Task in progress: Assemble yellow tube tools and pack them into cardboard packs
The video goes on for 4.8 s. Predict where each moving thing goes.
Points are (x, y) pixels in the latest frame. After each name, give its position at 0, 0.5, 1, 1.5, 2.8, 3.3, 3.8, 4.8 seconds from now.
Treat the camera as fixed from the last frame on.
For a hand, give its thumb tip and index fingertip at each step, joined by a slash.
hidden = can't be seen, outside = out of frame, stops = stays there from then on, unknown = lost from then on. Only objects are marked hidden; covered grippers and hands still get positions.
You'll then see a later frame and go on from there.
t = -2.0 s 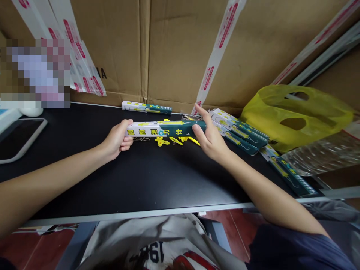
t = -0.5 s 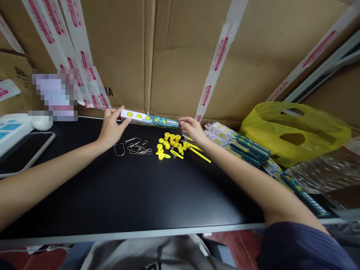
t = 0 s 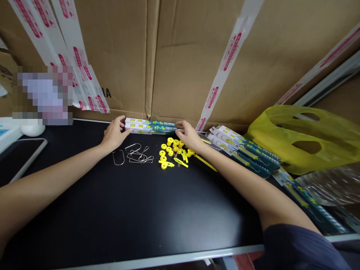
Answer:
yellow plastic rod: (205, 162) (205, 162) (205, 162) (205, 162) (205, 162) (200, 156) (187, 195) (161, 148)
left hand: (132, 130)/(125, 117) (130, 130)/(123, 117) (135, 134)/(135, 122) (135, 130)/(133, 117) (157, 166)/(153, 166) (154, 159)/(155, 157) (175, 188)/(167, 184) (160, 151)/(162, 152)
right hand: (177, 131)/(175, 124) (183, 188)/(174, 184) (185, 172)/(178, 171) (186, 173)/(178, 171) (209, 146)/(208, 149) (203, 157)/(205, 159) (177, 191)/(179, 191) (166, 159)/(160, 156)

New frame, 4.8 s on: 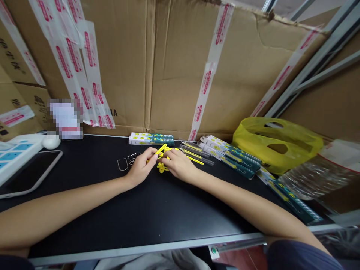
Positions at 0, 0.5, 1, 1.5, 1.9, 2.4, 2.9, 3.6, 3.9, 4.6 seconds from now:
yellow plastic rod: (159, 151) (162, 154) (163, 154) (163, 162) (166, 166) (166, 168) (165, 173) (166, 171) (166, 176) (163, 171)
left hand: (158, 156)/(160, 157) (161, 159)/(162, 162) (162, 159)/(161, 162) (164, 164)/(163, 168) (166, 168)/(166, 171) (165, 170)/(165, 173) (165, 176)/(166, 177) (164, 172)/(167, 169) (169, 179)/(168, 175) (165, 173)/(168, 172)
right hand: (164, 164)/(159, 162) (160, 164)/(161, 165) (162, 163)/(161, 163) (174, 157)/(177, 159) (175, 166)/(180, 166) (173, 171)/(174, 165) (170, 174)/(176, 176) (173, 167)/(178, 179) (168, 175)/(174, 180) (183, 157)/(184, 163)

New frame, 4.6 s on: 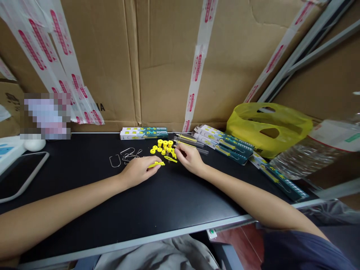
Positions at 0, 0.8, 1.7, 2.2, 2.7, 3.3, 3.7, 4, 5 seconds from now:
small metal hook: hidden hidden hidden hidden hidden (165, 162) (165, 162) (163, 167) (164, 169)
left hand: (159, 166)/(162, 165) (157, 162)/(157, 163) (157, 164)/(159, 164) (158, 165)/(159, 166) (160, 170)/(162, 171) (159, 166)/(160, 167) (157, 164)/(159, 164) (159, 168)/(158, 168) (159, 171)/(156, 175)
right hand: (176, 149)/(178, 155) (178, 150)/(176, 151) (177, 158)/(176, 159) (169, 151)/(166, 149) (168, 148)/(166, 150) (164, 162)/(167, 163) (163, 165)/(172, 171) (163, 169)/(170, 174) (162, 166)/(165, 168)

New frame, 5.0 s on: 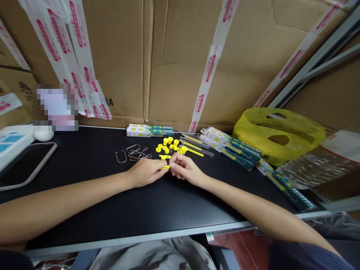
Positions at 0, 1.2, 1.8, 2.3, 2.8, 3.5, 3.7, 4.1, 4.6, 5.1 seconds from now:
yellow plastic rod: (164, 167) (165, 168) (163, 167) (165, 167) (163, 165) (163, 164) (160, 160) (164, 161) (162, 161) (158, 161)
small metal hook: (170, 168) hidden hidden (175, 171) (172, 167) (169, 166) (171, 159) (169, 162) (168, 163) (165, 162)
left hand: (165, 169)/(162, 173) (167, 171)/(164, 174) (167, 170)/(166, 169) (168, 169)/(169, 168) (166, 167)/(167, 164) (164, 167)/(166, 164) (164, 161)/(162, 165) (167, 162)/(164, 168) (168, 163)/(166, 164) (166, 164)/(160, 166)
right hand: (169, 165)/(172, 167) (171, 164)/(174, 172) (169, 167)/(173, 175) (165, 174)/(170, 176) (165, 172)/(168, 174) (167, 167)/(170, 172) (171, 160)/(173, 165) (167, 164)/(171, 169) (168, 163)/(170, 169) (166, 165)/(167, 172)

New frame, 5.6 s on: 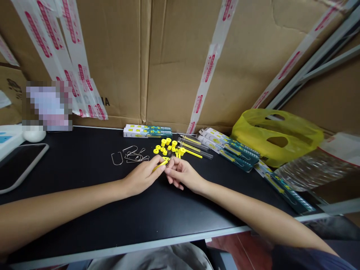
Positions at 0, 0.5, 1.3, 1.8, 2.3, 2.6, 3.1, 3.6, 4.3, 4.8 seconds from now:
yellow plastic rod: (159, 166) (165, 166) (161, 171) (161, 171) (160, 173) (159, 172) (161, 165) (159, 171) (161, 170) (163, 169)
small metal hook: (167, 164) (168, 165) hidden hidden hidden hidden (168, 165) (166, 174) stops
left hand: (165, 166)/(162, 172) (165, 168)/(161, 176) (166, 172)/(159, 178) (165, 174)/(161, 179) (166, 175)/(158, 180) (166, 172)/(158, 179) (163, 165)/(160, 175) (164, 173)/(162, 179) (162, 172)/(160, 179) (162, 170)/(159, 180)

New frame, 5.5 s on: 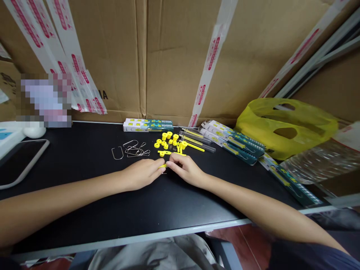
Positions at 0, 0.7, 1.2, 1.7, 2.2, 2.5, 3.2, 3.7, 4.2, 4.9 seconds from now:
right hand: (167, 163)/(175, 169) (166, 167)/(174, 170) (166, 165)/(177, 170) (165, 165)/(174, 172) (166, 167)/(172, 171) (167, 172)/(173, 171) (167, 168)/(173, 169) stops

